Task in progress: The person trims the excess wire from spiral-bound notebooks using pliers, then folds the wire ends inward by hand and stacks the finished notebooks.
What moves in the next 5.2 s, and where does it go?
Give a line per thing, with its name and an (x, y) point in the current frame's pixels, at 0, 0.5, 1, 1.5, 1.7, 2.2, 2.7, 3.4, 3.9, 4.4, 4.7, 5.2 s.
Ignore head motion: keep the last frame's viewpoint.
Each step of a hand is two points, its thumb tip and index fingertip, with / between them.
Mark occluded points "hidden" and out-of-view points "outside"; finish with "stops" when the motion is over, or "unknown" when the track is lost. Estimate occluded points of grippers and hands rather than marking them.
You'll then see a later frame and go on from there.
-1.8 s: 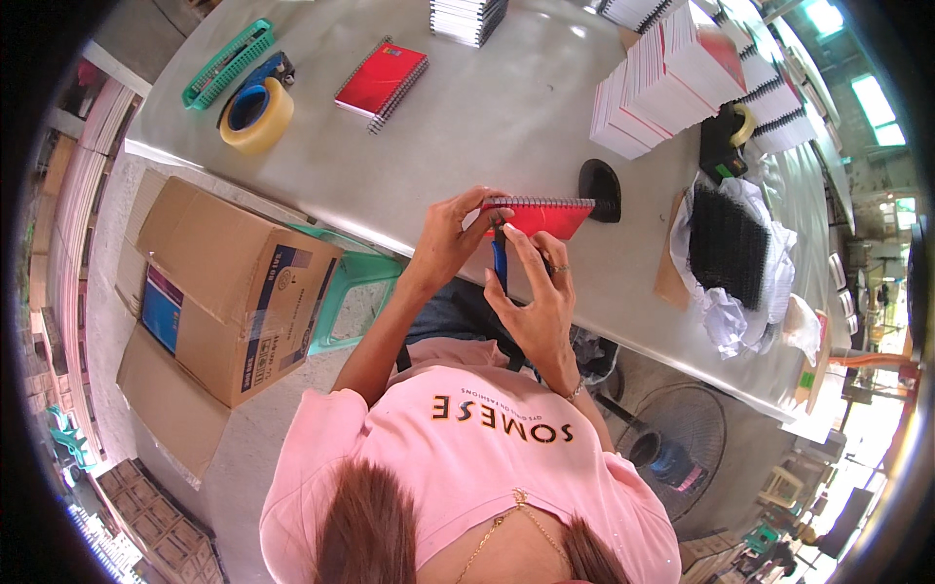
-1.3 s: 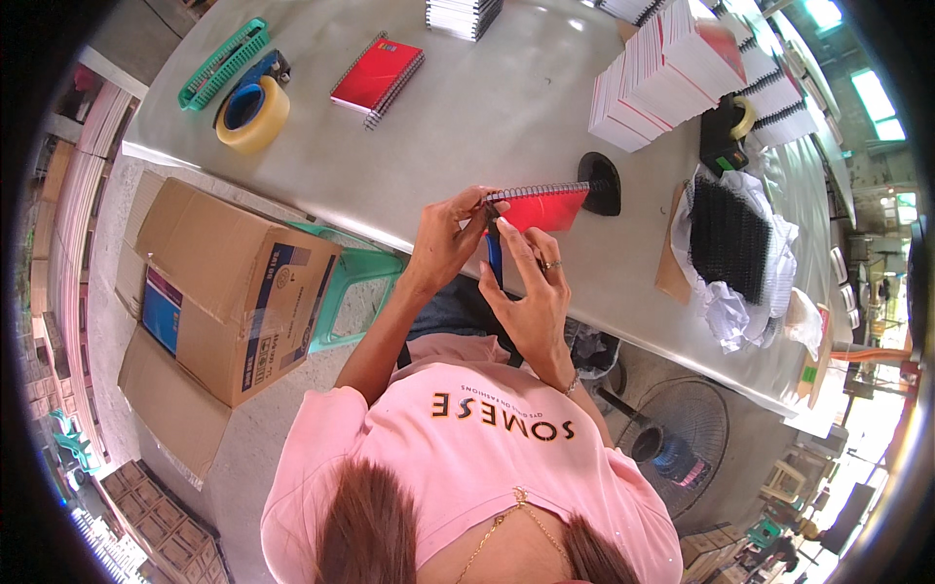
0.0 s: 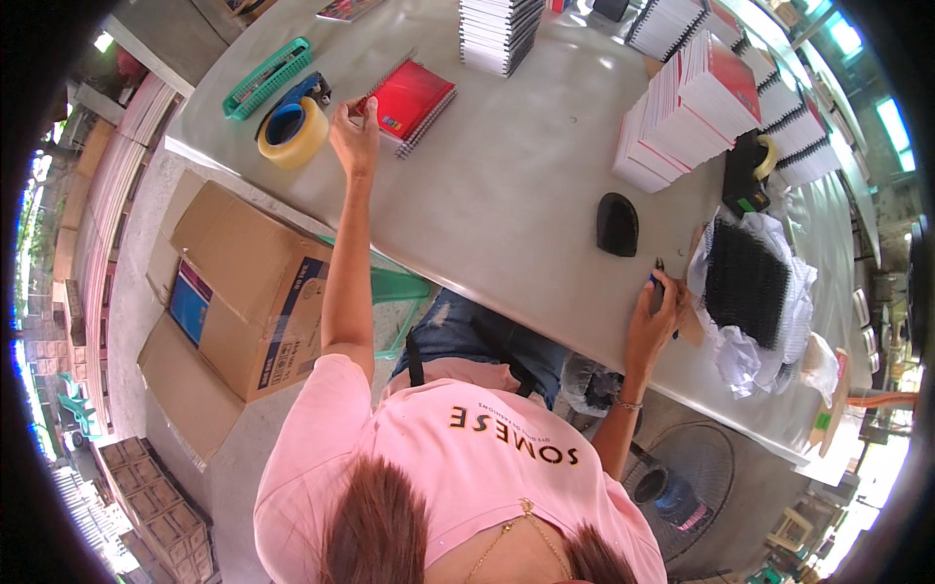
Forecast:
red spiral notebook: (735, 77) (735, 77) (735, 77) (735, 77) (730, 70) (592, 165) (519, 240) (514, 247) (520, 247) (522, 243) stops
black spiral wire coil: hidden hidden hidden hidden hidden hidden hidden hidden (730, 300) (594, 280) (590, 275) (580, 268)
left hand: (375, 99)/(364, 101) (379, 108)/(366, 111) (383, 109)/(370, 111) (385, 109)/(371, 108) (365, 108)/(348, 105) (563, 165)/(561, 132) (514, 249)/(535, 242) (555, 274)/(539, 250) (558, 272)/(542, 249) (558, 273)/(550, 249) stops
right hand: (651, 287)/(658, 274) (651, 285)/(658, 273) (776, 150)/(778, 134) (745, 85)/(746, 93) (745, 84)/(744, 87) (622, 212)/(639, 193) (723, 295)/(740, 292) (724, 296)/(730, 296) (734, 290)/(734, 278) (579, 279)/(588, 265) stops

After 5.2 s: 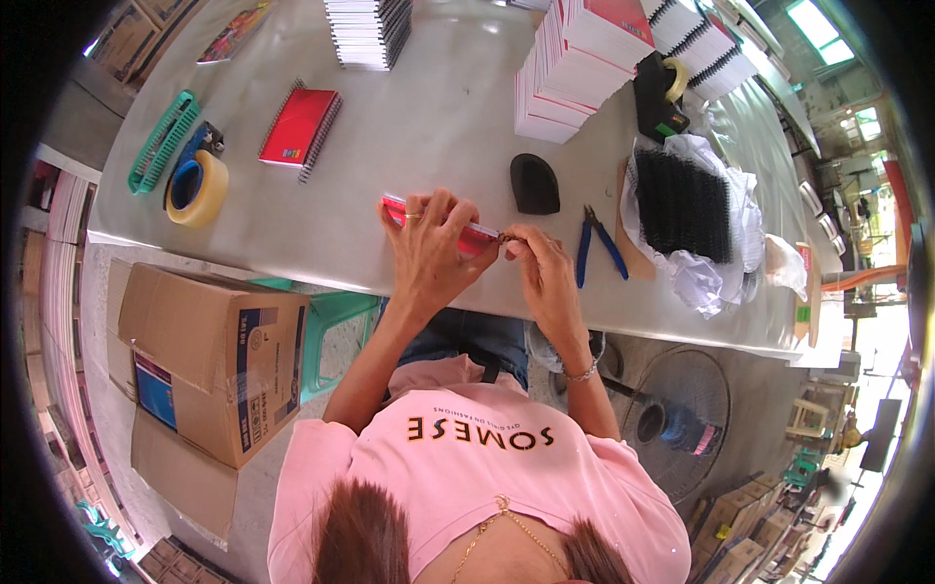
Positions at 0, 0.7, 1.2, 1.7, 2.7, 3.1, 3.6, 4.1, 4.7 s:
red spiral notebook: (441, 226) (436, 231) (432, 228) (436, 220) (450, 219) (449, 226) (449, 228) (456, 236) (468, 248)
black rubber pad: (535, 184) (535, 184) (535, 184) (513, 187) (553, 216) (516, 236) (510, 236) (507, 228) (510, 218)
black spiral wire coil: (508, 239) (495, 233) (507, 246) (520, 259) (534, 271) (525, 280) (501, 264) (499, 268) (490, 264)
left hand: (488, 245)/(471, 222) (475, 241)/(469, 222) (453, 234)/(414, 194) (445, 228)/(412, 191) (476, 235)/(425, 157) (474, 249)/(425, 166) (467, 252)/(427, 172) (471, 258)/(439, 180) (476, 264)/(460, 197)
right hand: (514, 250)/(511, 235) (499, 236)/(500, 228) (483, 240)/(483, 230) (524, 231)/(526, 193) (578, 230)/(561, 217) (538, 263)/(544, 254) (522, 259)/(527, 252) (515, 247)/(524, 238) (511, 255)/(510, 241)

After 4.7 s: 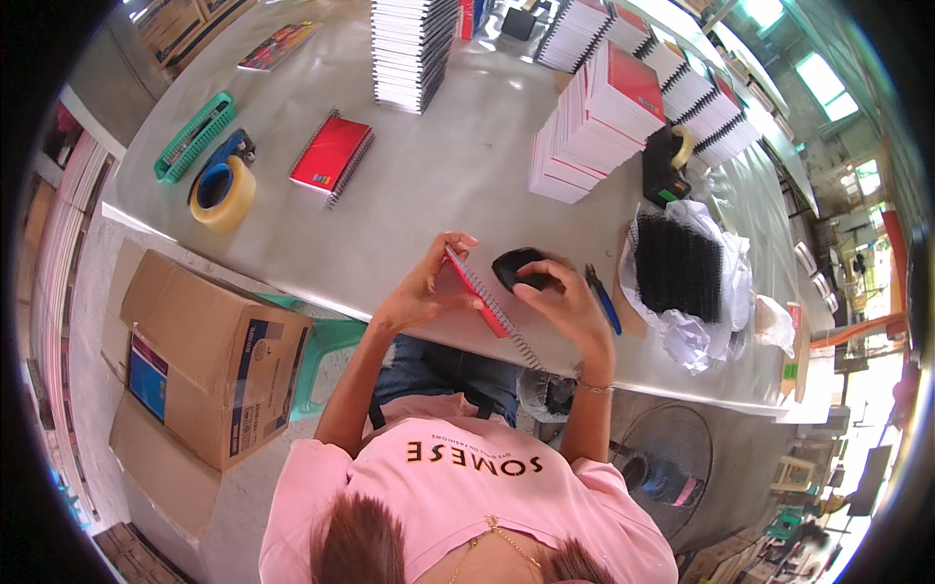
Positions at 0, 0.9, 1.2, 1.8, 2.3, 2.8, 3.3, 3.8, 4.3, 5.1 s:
red spiral notebook: (476, 293) (502, 285) (503, 281) (489, 282) (485, 285) (513, 287) (515, 294) (505, 276) stops
blue-handled pliers: (600, 295) (600, 295) (600, 295) (600, 295) (600, 295) (590, 296) (625, 302) (591, 302) (569, 303) (501, 316)
black rubber pad: (520, 270) (549, 255) stops
black spiral wire coil: (495, 311) (509, 279) (509, 272) (508, 273) (509, 277) (524, 268) (526, 277) (516, 268) (510, 267) (505, 260)
left hand: (482, 309)/(474, 246) (475, 272)/(479, 254) (479, 273)/(486, 262) (474, 277)/(472, 270) (473, 280)/(470, 269) (484, 282)/(485, 266) (489, 284)/(486, 268) (476, 277)/(474, 260) stops
right hand: (516, 304)/(515, 291) (537, 258)/(558, 233) (494, 279)/(507, 256) (490, 276)/(495, 264) (495, 275)/(495, 260) (565, 311)/(608, 291) (609, 309)/(634, 292) (620, 317)/(587, 290) (582, 321)/(566, 289) (471, 341)/(509, 294)

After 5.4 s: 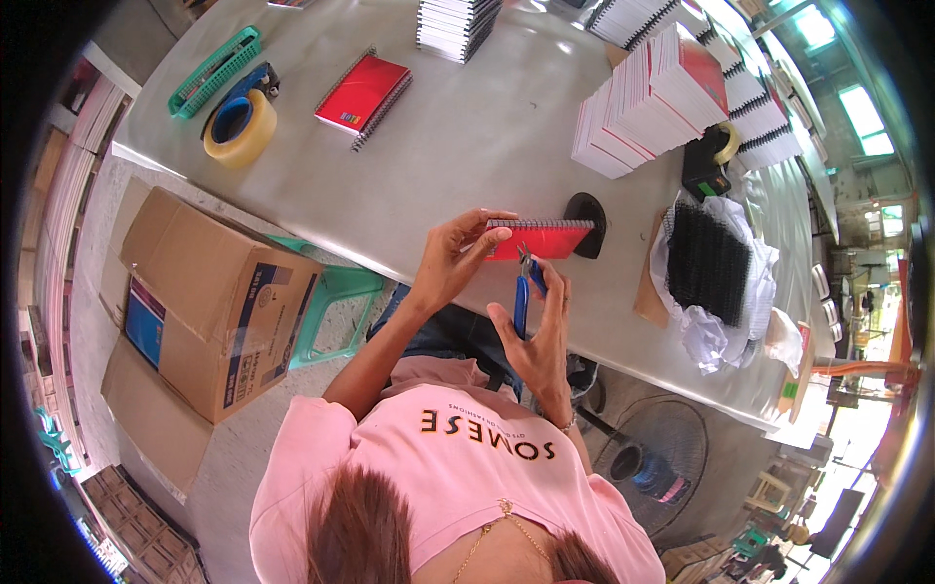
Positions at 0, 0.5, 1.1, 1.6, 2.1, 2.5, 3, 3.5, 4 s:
red spiral notebook: (538, 239) (540, 242) (539, 243) (518, 208) (347, 79) (369, 99) (369, 101) (363, 105) (369, 92)
blue-handled pliers: (527, 282) (515, 277) (511, 277) (579, 283) (614, 282) stops
black spiral wire coil: (541, 223) (544, 230) (544, 226) (521, 182) (370, 66) (384, 106) (382, 111) (376, 116) (383, 104)
left hand: (505, 235)/(510, 216) (503, 240)/(516, 222) (492, 242)/(513, 220) (468, 199)/(477, 179) (354, 23)/(374, 19) (408, 60)/(417, 72) (411, 66)/(425, 75) (424, 76)/(421, 72) (414, 79)/(414, 76)
right hand: (490, 306)/(538, 259) (492, 299)/(532, 255) (492, 298)/(522, 261) (554, 299)/(577, 266) (596, 288)/(630, 270) (598, 291)/(631, 272) (658, 246)/(671, 230) (744, 162)/(742, 144) (740, 93)/(726, 92)

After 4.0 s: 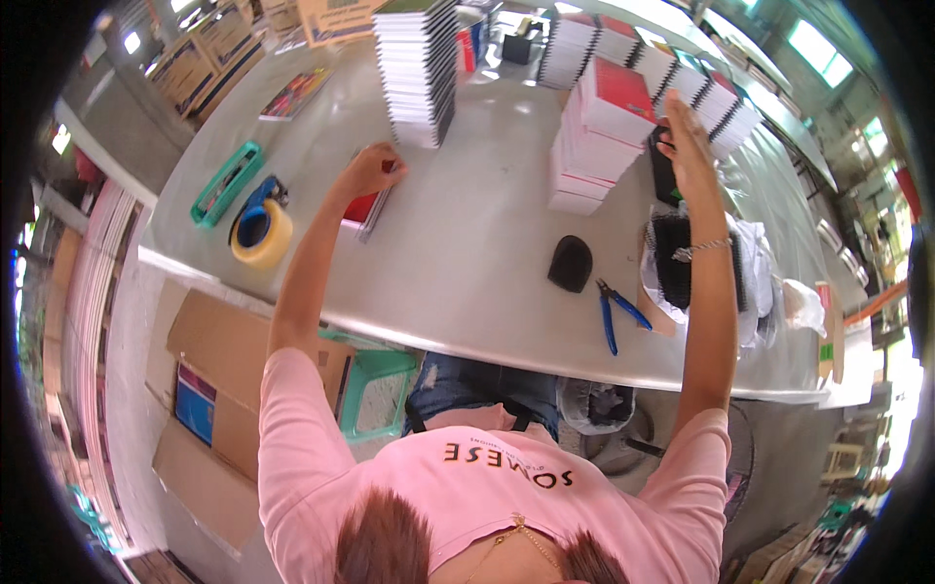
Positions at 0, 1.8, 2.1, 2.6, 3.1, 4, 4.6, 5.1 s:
red spiral notebook: (624, 89) (484, 284) (483, 285) (485, 284) (485, 285) (484, 285) (483, 292) (494, 298)
black rubber pad: (570, 263) (570, 263) (570, 263) (570, 263) (570, 263) (571, 262) (538, 299) (548, 286)
black spiral wire coil: hidden (746, 290) (687, 286) (558, 292) (555, 295) (560, 315) (546, 336) (543, 330)
left hand: (402, 170)/(401, 167) (525, 303)/(505, 275) (524, 300)/(501, 277) (525, 300)/(506, 277) (524, 301)/(505, 277) (494, 296)/(469, 261) (502, 310)/(469, 260) (512, 315)/(474, 246)
right hand: (669, 96)/(663, 98) (744, 281)/(749, 278) (689, 277)/(690, 263) (547, 297)/(551, 282) (542, 298)/(545, 288) (571, 285)/(571, 260) (556, 321)/(548, 304) (555, 319)/(559, 294)

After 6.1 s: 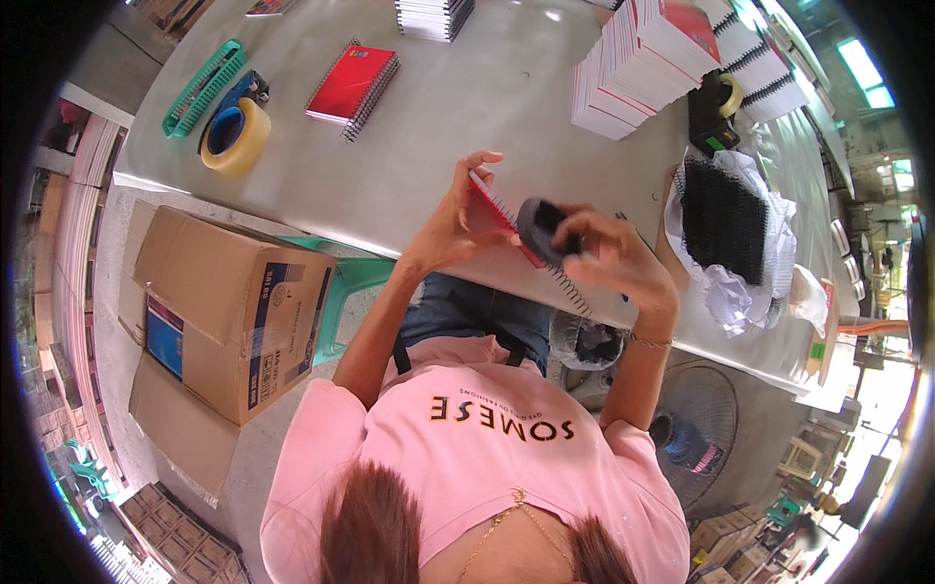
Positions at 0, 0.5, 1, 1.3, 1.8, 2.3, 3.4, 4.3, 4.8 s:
red spiral notebook: (507, 222) (510, 224) (531, 211) (530, 214) (538, 214) (529, 206) (338, 72) (344, 80) (344, 80)
red unbound notebook: (691, 28) (691, 28) (691, 28) (691, 28) (691, 28) (691, 28) (691, 28) (691, 28) (717, 8)
blue-handled pliers: (639, 245) (639, 245) (639, 245) (642, 252) (508, 245) (499, 246) (636, 249) stops
black rubber pad: (546, 231) (542, 214) (594, 192) stops
black spiral wire coil: (538, 253) (529, 237) (539, 202) (544, 206) (539, 201) (529, 189) (315, 53) (321, 67) (321, 67)
left hand: (520, 246)/(496, 159) (520, 250)/(501, 163) (516, 210)/(496, 170) (500, 198)/(497, 184) (490, 210)/(499, 193) (479, 212)/(493, 191) (314, 73)/(307, 75) (320, 89)/(308, 91) (493, 45)/(484, 27)
right hand: (563, 260)/(558, 237) (556, 251)/(553, 229) (608, 234)/(639, 204) (625, 261)/(649, 239) (498, 270)/(514, 231) (490, 270)/(503, 232) (653, 236)/(656, 226) (705, 26)/(711, 37) (719, 29)/(745, 27)

